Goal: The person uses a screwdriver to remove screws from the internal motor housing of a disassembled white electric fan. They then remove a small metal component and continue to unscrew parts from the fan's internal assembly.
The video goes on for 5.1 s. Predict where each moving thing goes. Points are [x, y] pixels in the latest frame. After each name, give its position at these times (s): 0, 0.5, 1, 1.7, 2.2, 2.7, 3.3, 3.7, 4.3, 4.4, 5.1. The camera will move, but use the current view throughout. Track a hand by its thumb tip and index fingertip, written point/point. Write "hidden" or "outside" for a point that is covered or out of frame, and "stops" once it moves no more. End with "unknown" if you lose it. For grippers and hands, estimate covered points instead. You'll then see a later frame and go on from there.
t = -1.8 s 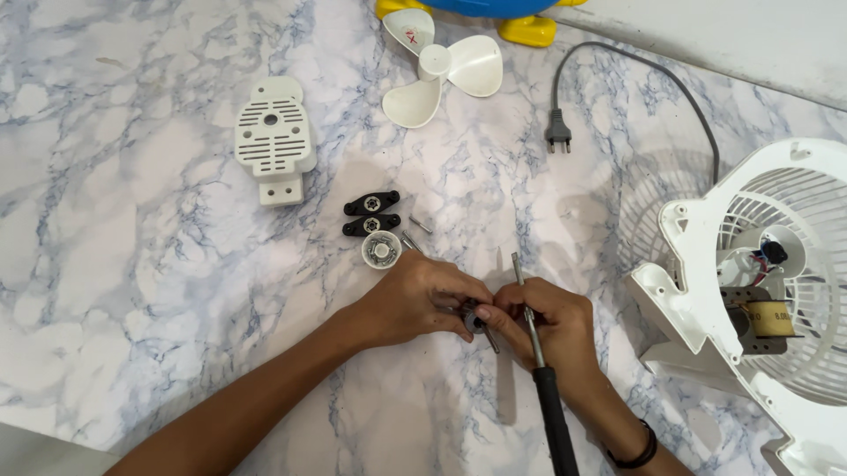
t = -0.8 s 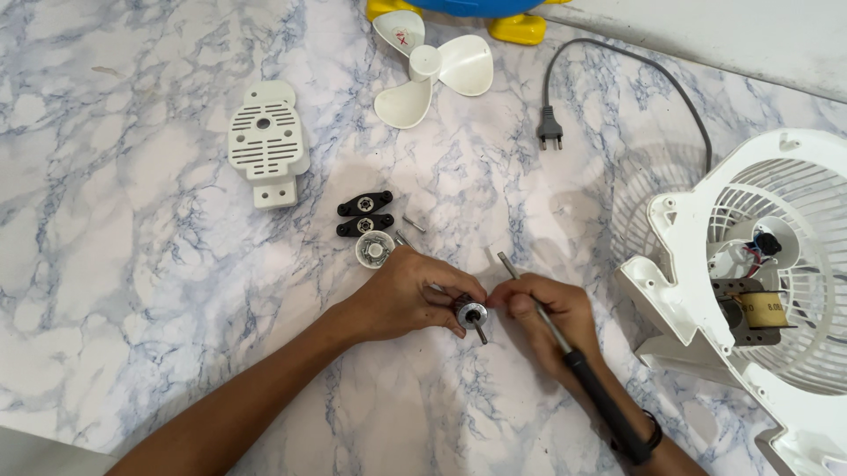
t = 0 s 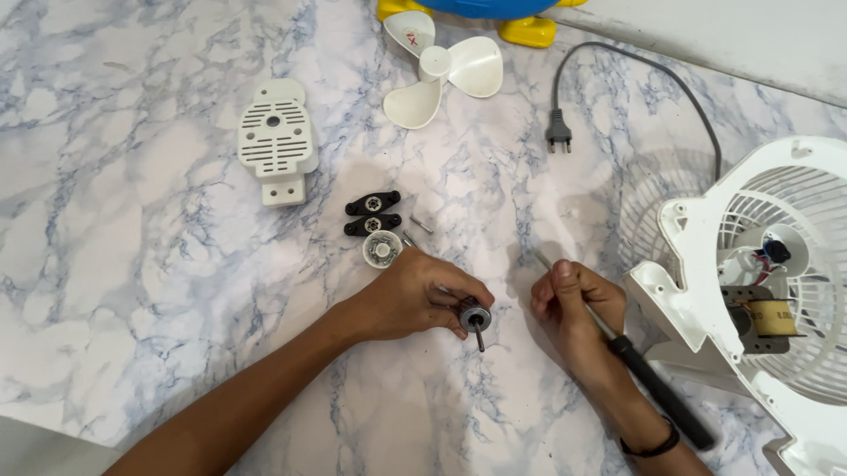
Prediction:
metal motor rotor with shaft: [474, 315] [473, 313] [472, 316] [474, 318] [430, 234] [403, 212] [451, 261] [447, 255] stops
long black-handled screwdriver: [617, 342] [558, 367] [553, 363] [548, 363] [531, 364] [518, 349] [518, 336] [509, 334] [566, 453] stops
white fan housing with grille: [781, 291] [781, 291] [781, 291] [781, 291] [781, 291] [781, 291] [781, 291] [781, 291] [781, 291] [787, 283] [766, 332]
left hand: [468, 323]/[489, 303] [468, 328]/[492, 302] [469, 331]/[491, 304] [471, 330]/[496, 307] [432, 260]/[439, 220] [414, 230]/[408, 195] [463, 277]/[453, 240] [459, 267]/[449, 231] [768, 201]/[772, 115] [752, 232]/[777, 136] [661, 402]/[660, 349]
right hand: [558, 265]/[537, 297] [495, 309]/[503, 295] [489, 309]/[498, 297] [486, 316]/[497, 298] [497, 294]/[508, 281] [514, 292]/[509, 268] [525, 277]/[528, 269] [530, 293]/[527, 284] [634, 427]/[628, 408] [766, 457]/[771, 435] outside

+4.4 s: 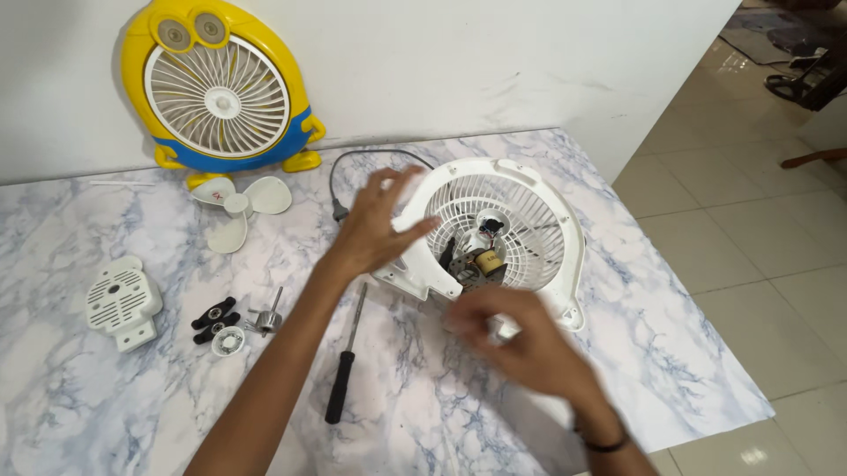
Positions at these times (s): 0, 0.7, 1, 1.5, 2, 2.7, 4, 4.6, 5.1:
white fan housing with grille: [490, 241] [472, 272] [464, 272] [464, 272] [473, 279] [455, 286] [429, 300] [436, 299] [447, 332]
motor stator with yellow coil: [484, 266] [484, 266] [484, 266] [484, 266] [484, 266] [484, 266] [484, 266] [458, 318] [412, 310]
small black screwdriver: [447, 251] [447, 251] [447, 251] [447, 251] [447, 251] [447, 251] [543, 250] [502, 255] [501, 280]
left hand: [433, 223]/[418, 172] [427, 341]/[423, 312] [327, 291]/[328, 272] [244, 298]/[242, 291] [339, 301]/[335, 276] [395, 327]/[384, 298] [381, 298]/[357, 245] [462, 350]/[447, 301] [396, 353]/[415, 287]
right hand: [461, 335]/[450, 321] outside/[437, 471] [459, 461]/[444, 451] [542, 320]/[542, 311] [572, 276]/[585, 249] [548, 291]/[560, 252] [569, 269]/[563, 268] [527, 269]/[528, 266] [519, 278]/[512, 275]

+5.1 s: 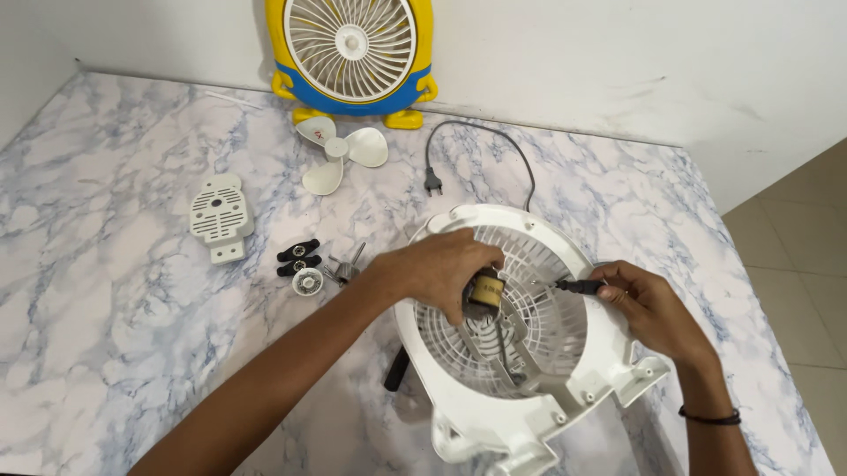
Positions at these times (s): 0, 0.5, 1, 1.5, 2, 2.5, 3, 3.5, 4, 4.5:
motor stator with yellow coil: [484, 292] [478, 321] [485, 316] [497, 323] [493, 316] [486, 299] [480, 294] [473, 289] [471, 288] [461, 287]
small black screwdriver: [572, 286] [618, 292] [564, 300] [576, 319] [572, 318] [568, 304] [562, 305] [503, 317] [482, 322] [504, 317]
left hand: [457, 330]/[492, 270] [444, 350]/[499, 296] [453, 347]/[497, 300] [468, 339]/[510, 298] [492, 318]/[527, 292] [483, 306]/[521, 274] [471, 305]/[509, 273] [457, 293]/[501, 278] [463, 302]/[517, 269] [456, 316]/[477, 270]
right hand: [600, 292]/[591, 285] [651, 307]/[652, 287] [600, 288]/[592, 284] [606, 316]/[607, 308] [605, 314]/[604, 305] [593, 311]/[594, 298] [576, 321]/[584, 304] [513, 341]/[521, 314] [496, 350]/[499, 321] [528, 336]/[523, 317]

